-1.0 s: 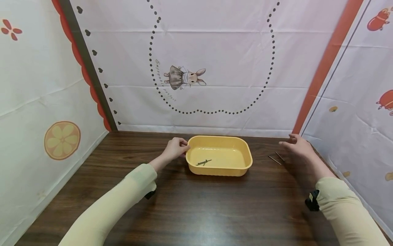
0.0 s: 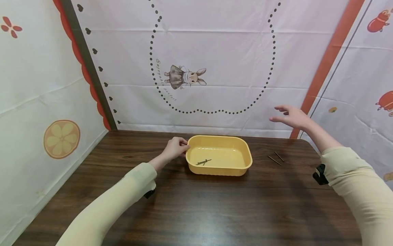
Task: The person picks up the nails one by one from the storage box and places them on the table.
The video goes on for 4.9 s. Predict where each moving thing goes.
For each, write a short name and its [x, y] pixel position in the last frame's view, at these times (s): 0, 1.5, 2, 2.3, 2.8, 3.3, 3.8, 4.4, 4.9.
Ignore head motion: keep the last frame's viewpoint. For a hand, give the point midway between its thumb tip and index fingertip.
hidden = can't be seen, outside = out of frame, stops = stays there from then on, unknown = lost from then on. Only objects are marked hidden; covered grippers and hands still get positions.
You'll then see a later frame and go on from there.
right hand: [271, 113] [222, 130] [209, 146] [202, 157] [201, 164] [204, 163] stops

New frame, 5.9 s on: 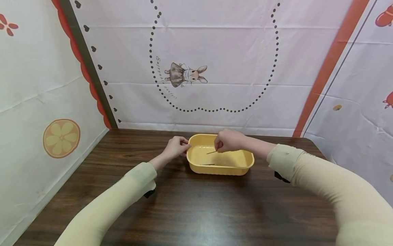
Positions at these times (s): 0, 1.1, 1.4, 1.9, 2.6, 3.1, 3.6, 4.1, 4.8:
dark metal nail: [212, 152] [250, 130] [262, 129] [272, 133] [289, 146] [288, 154] stops
right hand: [217, 152] [252, 133] [265, 132] [276, 135] [291, 149] [292, 157] [293, 160] stops

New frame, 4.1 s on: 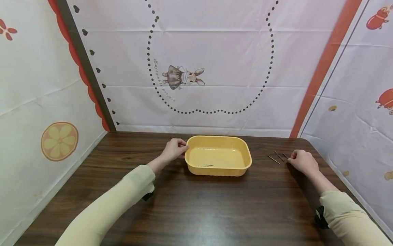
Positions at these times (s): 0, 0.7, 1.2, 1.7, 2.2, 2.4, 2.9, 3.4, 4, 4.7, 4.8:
left hand: [186, 147] [186, 147] [186, 147] [186, 147] [184, 143] [183, 139] [185, 131] [199, 131] [208, 134] [213, 156] [213, 158]
right hand: [290, 161] [290, 161] [290, 161] [289, 160] [276, 149] [270, 145] [256, 141] [248, 143] [244, 146] stops

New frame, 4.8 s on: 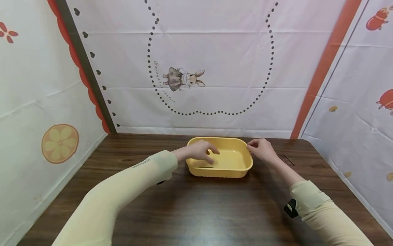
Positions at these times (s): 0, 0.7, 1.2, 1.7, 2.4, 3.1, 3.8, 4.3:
dark metal nail: [208, 167] hidden hidden hidden hidden [204, 165] [203, 163] [202, 159]
left hand: [214, 159] [213, 166] [210, 167] [209, 167] [206, 167] [201, 163] [196, 158] [196, 160]

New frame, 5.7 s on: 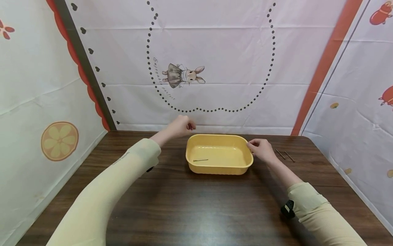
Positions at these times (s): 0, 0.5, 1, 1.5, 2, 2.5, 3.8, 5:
dark metal nail: [190, 128] [176, 123] [160, 125] [152, 136] [150, 145] [150, 149] [146, 152] [146, 152]
left hand: [190, 130] [175, 121] [157, 126] [150, 135] [147, 144] [146, 149] [152, 118] [205, 129]

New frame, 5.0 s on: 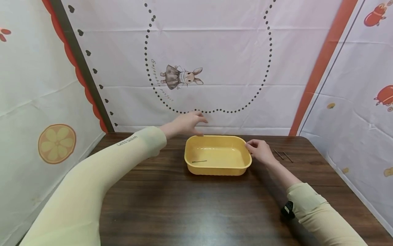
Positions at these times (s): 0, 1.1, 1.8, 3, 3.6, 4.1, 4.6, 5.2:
dark metal nail: [200, 161] hidden hidden [204, 162] [206, 161] [206, 156] [202, 142] [185, 133]
left hand: [203, 130] [209, 162] [206, 162] [196, 162] [201, 161] [202, 157] [199, 144] [181, 134]

